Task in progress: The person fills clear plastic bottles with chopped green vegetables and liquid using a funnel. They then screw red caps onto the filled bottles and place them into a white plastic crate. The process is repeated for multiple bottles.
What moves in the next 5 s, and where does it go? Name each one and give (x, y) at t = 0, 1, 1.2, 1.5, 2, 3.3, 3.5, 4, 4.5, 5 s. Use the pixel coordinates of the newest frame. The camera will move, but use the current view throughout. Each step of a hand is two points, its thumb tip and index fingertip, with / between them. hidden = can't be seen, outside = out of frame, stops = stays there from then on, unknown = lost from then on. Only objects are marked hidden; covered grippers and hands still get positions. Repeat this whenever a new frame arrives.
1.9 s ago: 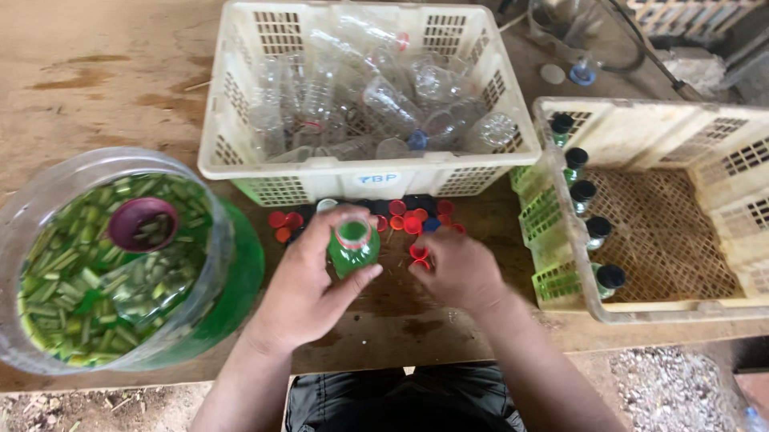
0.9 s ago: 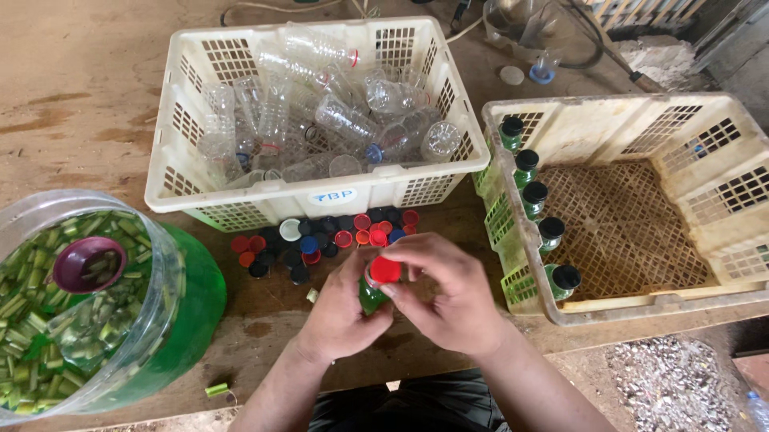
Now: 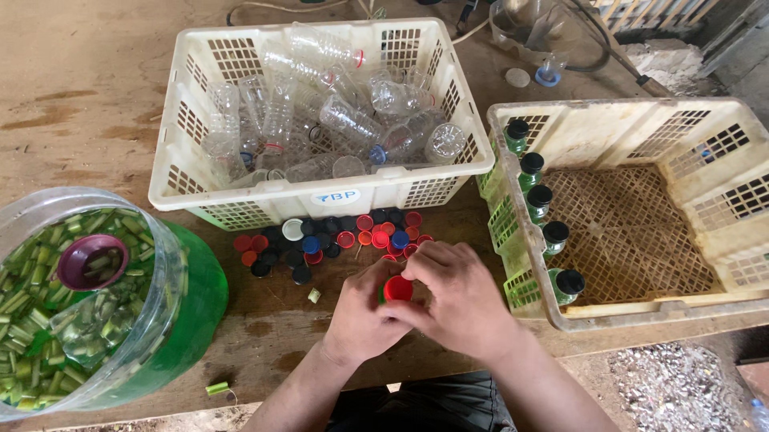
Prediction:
plastic bottle filled with green liquid: (386, 293) (401, 317) (404, 312) (402, 323) (414, 301) (570, 142) (550, 155) (521, 173) (525, 167) (541, 154)
red bottle cap: (398, 288) (425, 308) (428, 293) (428, 319) (437, 304) (592, 108) (563, 118) (546, 129) (532, 139) (537, 138)
left hand: (418, 305)/(409, 277) (437, 340)/(433, 299) (437, 309)/(423, 280) (431, 347)/(433, 314) (444, 318)/(432, 287) (569, 140)/(563, 109) (548, 143)/(546, 116) (518, 142)/(525, 142) (510, 141)/(521, 144) (555, 91)/(574, 53)
right hand: (381, 309)/(403, 282) (403, 321)/(442, 309) (399, 299)/(442, 307) (405, 327)/(439, 313) (408, 308)/(452, 312) (574, 127)/(581, 115) (547, 136)/(559, 117) (518, 155)/(520, 140) (520, 155)/(527, 130) (553, 112)/(576, 55)

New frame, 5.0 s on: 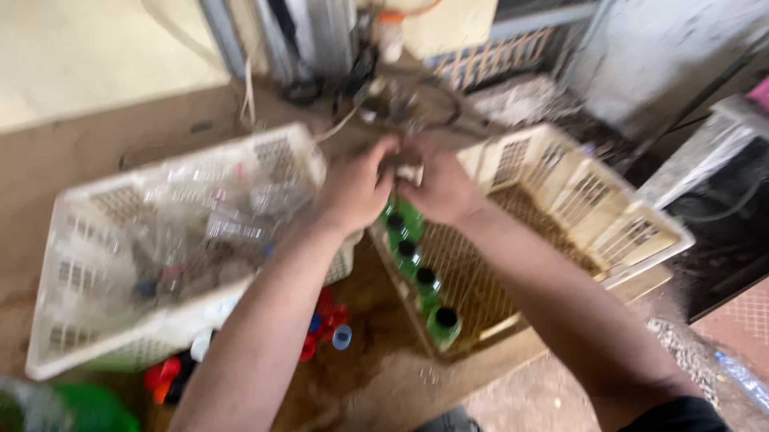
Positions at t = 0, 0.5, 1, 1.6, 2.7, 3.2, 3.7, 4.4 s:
clear plastic bottle with red neck ring: hidden hidden hidden (181, 242) (149, 270) (109, 384) outside outside
purple funnel: outside outside outside outside outside outside outside (15, 417)
left hand: (390, 167)/(395, 137) (248, 194)/(237, 159) (132, 241)/(126, 212) (149, 272)/(145, 254) (187, 289)/(132, 259) (158, 374)/(99, 358) outside outside
right hand: (397, 182)/(397, 138) (276, 227)/(271, 166) (206, 232)/(209, 204) (203, 244)/(194, 225) (144, 286)/(142, 243) (176, 343)/(163, 318) (85, 418)/(75, 396) (48, 431)/outside

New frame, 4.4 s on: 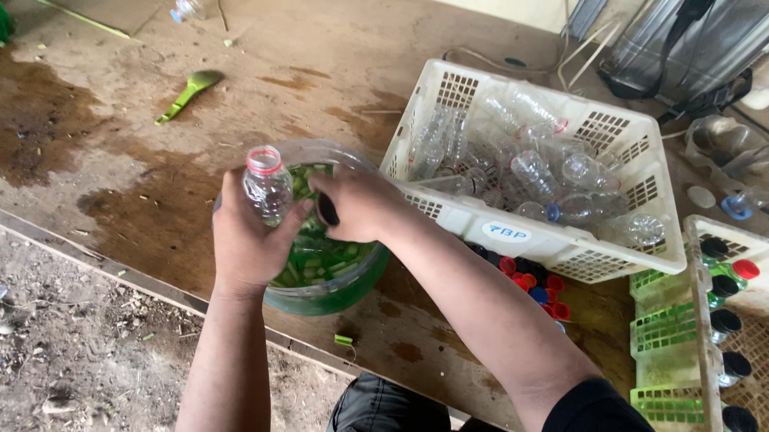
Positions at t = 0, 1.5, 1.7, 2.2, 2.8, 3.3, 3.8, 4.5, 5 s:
clear plastic bottle with red neck ring: (269, 190) (254, 206) (250, 203) (250, 199) (213, 198) (242, 209) (229, 207) (209, 202) (248, 213)
purple funnel: (327, 209) (227, 152) (219, 150) (229, 145) (154, 153) (211, 154) (185, 160) (145, 145) (224, 155)
clear plastic bag scoop: hidden hidden hidden (303, 236) (318, 198) (315, 193) (304, 235) (312, 224) (325, 172)
left hand: (307, 203)/(259, 167) (289, 198)/(232, 153) (282, 193)/(226, 156) (283, 190)/(232, 159) (242, 179)/(158, 165) (266, 192)/(220, 160) (252, 188)/(189, 164) (226, 184)/(164, 155) (274, 197)/(225, 146)
right hand: (337, 233)/(318, 183) (309, 186)/(310, 174) (310, 260)/(314, 208) (327, 264)/(320, 213) (323, 225)/(320, 187) (318, 211)/(318, 166) (327, 267)/(308, 207) (316, 243)/(300, 215) (324, 174)/(316, 141)

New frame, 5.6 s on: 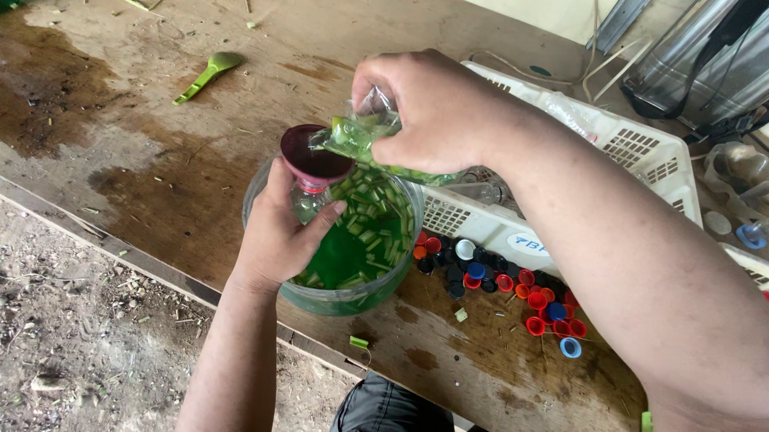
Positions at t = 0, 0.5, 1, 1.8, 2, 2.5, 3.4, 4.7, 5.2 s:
clear plastic bottle with red neck ring: (311, 208) (312, 212) (315, 211) (301, 202) (302, 200) (316, 200) (338, 207) (293, 202) (288, 204)
purple funnel: (316, 156) (316, 158) (319, 157) (286, 138) (289, 135) (300, 135) (330, 139) (268, 144) (269, 144)
clear plastic bag scoop: (370, 142) (370, 142) (368, 145) (363, 193) (358, 201) (352, 214) (375, 243) (334, 216) (331, 222)
left hand: (342, 205)/(311, 146) (344, 209)/(313, 147) (347, 211)/(316, 149) (326, 192)/(288, 132) (329, 192)/(290, 132) (341, 191)/(307, 132) (364, 201)/(331, 127) (313, 193)/(280, 143) (312, 193)/(275, 139)
right hand: (385, 151)/(364, 108) (393, 155)/(368, 116) (384, 160)/(356, 116) (359, 199)/(360, 169) (350, 214)/(356, 186) (350, 230)/(353, 186) (359, 210)/(396, 117) (342, 242)/(353, 204) (347, 252)/(362, 231)

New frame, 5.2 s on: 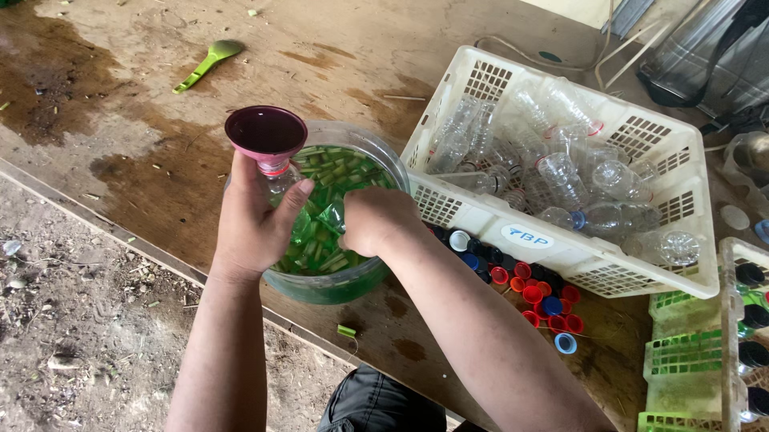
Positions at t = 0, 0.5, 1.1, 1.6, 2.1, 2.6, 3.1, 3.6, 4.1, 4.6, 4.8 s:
clear plastic bottle with red neck ring: (285, 196) (270, 187) (279, 201) (306, 203) (306, 206) (309, 210) (309, 210) (307, 210) (303, 206) (293, 205) (293, 201)
purple funnel: (266, 133) (224, 127) (251, 137) (309, 153) (308, 155) (309, 158) (310, 159) (308, 158) (301, 155) (283, 150) (283, 148)
clear plastic bag scoop: (332, 215) (329, 207) (358, 171) (354, 129) (366, 140) (359, 141) (358, 142) (350, 145) (371, 139) (344, 191) (339, 194)
left hand: (310, 185)/(273, 128) (286, 171)/(242, 130) (299, 182)/(253, 123) (335, 203)/(312, 140) (336, 207)/(313, 140) (339, 207)/(311, 139) (337, 209)/(312, 140) (337, 208)/(311, 142) (331, 203)/(302, 139) (319, 199)/(293, 146) (319, 198)/(292, 144)
right hand: (346, 246)/(363, 225) (337, 231)/(356, 206) (358, 169)/(371, 157) (367, 141)/(354, 91) (382, 142)/(362, 98) (379, 141)/(357, 98) (376, 143)/(354, 102) (373, 145)/(350, 109) (374, 132)/(376, 89) (336, 203)/(346, 155) (343, 222)/(352, 172)

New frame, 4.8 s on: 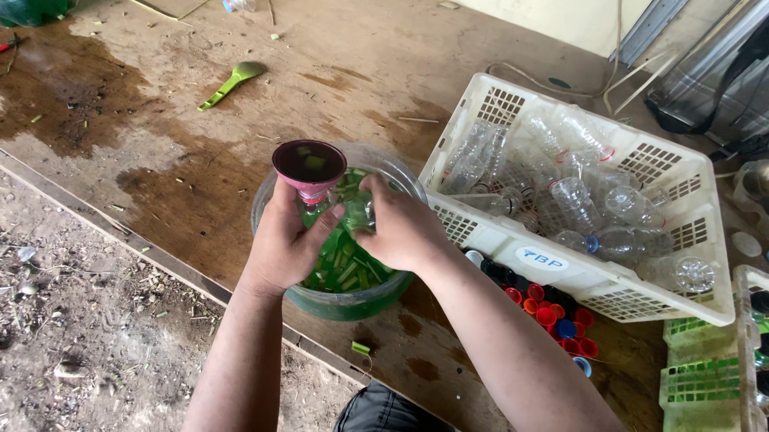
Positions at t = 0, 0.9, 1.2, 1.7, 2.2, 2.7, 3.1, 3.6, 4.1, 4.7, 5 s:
purple funnel: (309, 164) (305, 165) (308, 167) (314, 169) (310, 159) (308, 149) (305, 150) (311, 173) (302, 167) (287, 163) (287, 159)
clear plastic bag scoop: (357, 209) (359, 212) (361, 209) (372, 251) (372, 251) (372, 251) (372, 251) (372, 251) (357, 224) (357, 207) (372, 184)
left hand: (340, 212)/(317, 161) (339, 212)/(317, 160) (342, 215)/(324, 166) (341, 220)/(327, 166) (340, 221)/(321, 162) (345, 219)/(321, 160) (345, 220)/(321, 160) (342, 219)/(326, 168) (336, 211)/(314, 160) (326, 203)/(305, 160) (327, 199)/(304, 155)
right hand: (359, 236)/(369, 188) (351, 231)/(370, 178) (352, 224)/(371, 174) (311, 208)/(332, 133) (309, 200)/(329, 130) (309, 196)/(334, 124) (307, 200)/(331, 123) (316, 219)/(333, 140) (355, 253)/(382, 216) (360, 227)/(374, 194) (382, 184)/(397, 163)

